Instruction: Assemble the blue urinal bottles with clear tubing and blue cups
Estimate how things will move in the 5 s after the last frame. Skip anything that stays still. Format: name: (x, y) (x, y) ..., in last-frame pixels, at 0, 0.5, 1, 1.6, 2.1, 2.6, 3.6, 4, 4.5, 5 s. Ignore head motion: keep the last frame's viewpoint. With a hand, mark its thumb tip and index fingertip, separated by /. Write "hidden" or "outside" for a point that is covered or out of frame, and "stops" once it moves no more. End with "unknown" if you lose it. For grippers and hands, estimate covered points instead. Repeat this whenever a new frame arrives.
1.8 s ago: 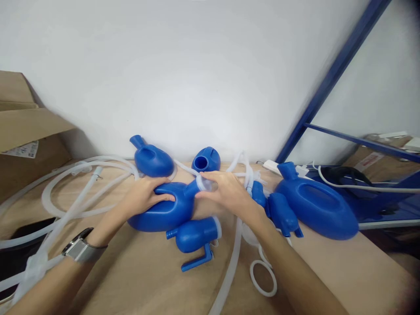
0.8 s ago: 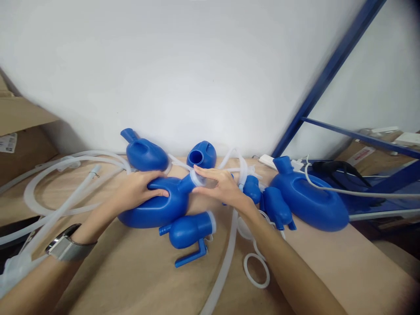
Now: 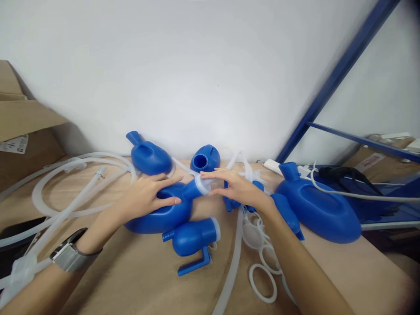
blue urinal bottle: (162, 210) (161, 210) (161, 211) (160, 213) (159, 215) (159, 214) (161, 216) (163, 218) (162, 219) (152, 204)
left hand: (179, 198)/(181, 175) (179, 199)/(185, 179) (180, 199)/(187, 177) (181, 197)/(183, 174) (183, 199)/(187, 183) (182, 201)/(187, 182) (181, 204)/(188, 192) (181, 208)/(188, 194) (182, 208)/(188, 192) (169, 203)/(174, 182)
right hand: (209, 192)/(199, 176) (203, 205)/(217, 195) (199, 196)/(212, 193) (189, 186)/(198, 177) (187, 177)/(187, 181) (189, 180)/(186, 182) (189, 180)/(184, 183) (190, 181)/(183, 184) (191, 179)/(187, 179) (236, 194)/(229, 161)

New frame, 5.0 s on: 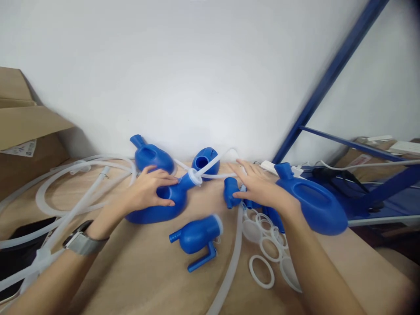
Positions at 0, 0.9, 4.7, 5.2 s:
blue urinal bottle: (158, 203) (153, 198) (170, 203) (170, 203)
clear tube with cap: (234, 255) (234, 255) (222, 114) (154, 147)
blue cup with handle: (198, 234) (198, 234) (315, 140) (264, 160)
left hand: (174, 202)/(178, 182) (167, 191)/(170, 171) (133, 161)/(151, 187) unknown
right hand: (236, 192)/(228, 162) (234, 189)/(237, 190) (244, 170)/(225, 173) (239, 149)/(214, 164)

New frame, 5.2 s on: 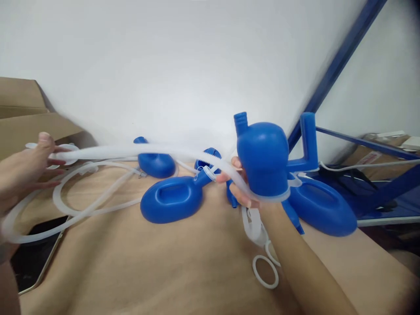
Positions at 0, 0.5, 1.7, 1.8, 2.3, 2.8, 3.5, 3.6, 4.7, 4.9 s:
clear tube with cap: (157, 149) hidden (208, 295) (210, 292) (215, 290) (226, 289) (234, 287) (234, 288) (236, 281) (239, 284)
blue cup with handle: (264, 159) (211, 190) (212, 177) (212, 177) (218, 179) (219, 181) (220, 187) (222, 192) (209, 180) (216, 190)
right hand: (239, 149)/(215, 164) (216, 184)/(206, 183) (213, 188)/(210, 162) (213, 188)/(211, 161) (218, 193)/(214, 164) (224, 193)/(213, 171) (220, 203)/(213, 183) (220, 212)/(213, 182) (229, 181)/(220, 158) (234, 187)/(228, 166)

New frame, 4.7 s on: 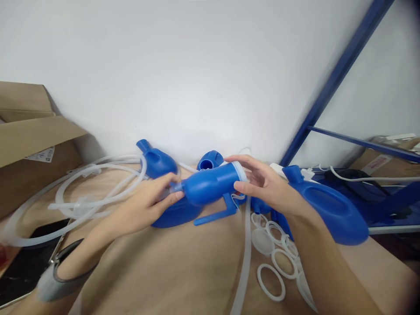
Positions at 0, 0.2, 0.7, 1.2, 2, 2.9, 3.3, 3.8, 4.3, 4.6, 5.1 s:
clear tube with cap: (241, 293) (244, 297) (262, 292) (261, 295) (252, 297) (83, 243) (84, 243) (78, 246) (128, 305) (117, 306) (112, 307)
blue cup with handle: (211, 185) (219, 195) (229, 196) (219, 192) (223, 185) (235, 165) (224, 170) (222, 174) (217, 181) (222, 176) (223, 177)
left hand: (182, 189)/(182, 191) (188, 200)/(184, 220) (198, 203)/(190, 220) (171, 197)/(178, 200) (191, 195)/(190, 200) (192, 195)/(192, 189) (186, 176)/(191, 184) (185, 177)/(187, 194) (195, 183)/(191, 200) (190, 178)/(194, 183) (189, 182)/(193, 184)
right hand: (233, 186)/(223, 162) (238, 192)/(231, 170) (246, 180)/(239, 174) (235, 176)/(229, 173) (238, 165)/(233, 166) (252, 153)/(247, 155) (241, 157)/(235, 159) (241, 162)/(235, 161) (235, 174)/(227, 167) (244, 166)/(235, 164) (247, 166)/(237, 163)

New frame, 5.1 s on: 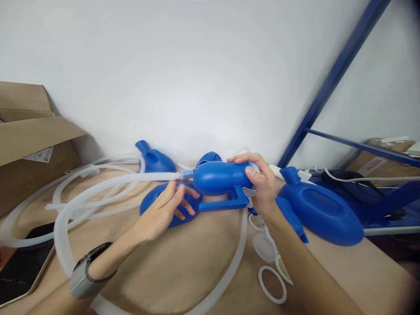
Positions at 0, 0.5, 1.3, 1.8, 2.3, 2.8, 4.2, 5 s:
blue urinal bottle: (171, 207) (171, 207) (171, 207) (171, 207) (171, 207) (175, 204) (135, 197) (127, 209)
clear tube with cap: (108, 306) (110, 306) (142, 304) (124, 308) (92, 305) (146, 279) (183, 266) (183, 266)
blue cup with handle: (220, 178) (218, 180) (213, 182) (214, 179) (171, 140) (177, 166) (113, 176) (113, 176)
blue cup with handle: (235, 196) (235, 196) (235, 196) (235, 196) (235, 196) (235, 196) (235, 196) (230, 188)
blue cup with handle: (258, 204) (258, 204) (258, 204) (258, 204) (258, 204) (258, 204) (263, 203) (271, 198)
left hand: (187, 182)/(191, 185) (185, 181)/(191, 197) (190, 181)/(193, 202) (180, 185)/(182, 172) (148, 162)/(144, 164) (160, 183)/(167, 175) (148, 198)/(165, 184) (213, 195)/(213, 186)
right hand: (244, 166)/(235, 164) (241, 168)/(232, 165) (236, 176)/(227, 173) (233, 160)/(227, 163) (218, 180)/(220, 162) (202, 189)/(208, 172) (254, 204)/(246, 201) (259, 225)/(254, 221)

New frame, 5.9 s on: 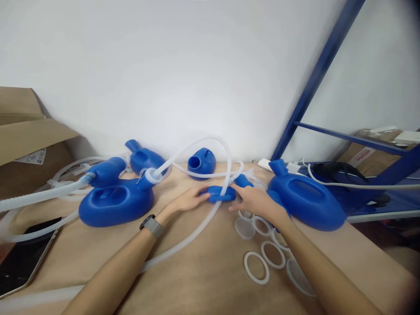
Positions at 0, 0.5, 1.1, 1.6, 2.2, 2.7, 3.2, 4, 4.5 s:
clear tube with cap: (157, 259) (82, 257) (78, 250) stops
blue cup with handle: (221, 193) (223, 196) (207, 188) (170, 209) (173, 216) (175, 217) (169, 217) (168, 213) (168, 211)
white plastic ring: (245, 213) (245, 213) (245, 213) (243, 211) (211, 199) (195, 207) (193, 210) stops
left hand: (211, 195)/(213, 188) (184, 189)/(196, 172) (211, 206)/(203, 169) (166, 205)/(165, 198) (165, 204)/(164, 198) (169, 212)/(161, 197) (179, 224)/(159, 199) (177, 219)/(168, 197) (174, 215)/(174, 204)
right hand: (230, 206)/(229, 188) (232, 204)/(230, 192) (226, 187)/(227, 177) (238, 211)/(238, 207) (207, 188)/(205, 191) (194, 191)/(181, 200) (196, 194)/(178, 196) (195, 227)/(180, 201) (195, 224)/(181, 199)

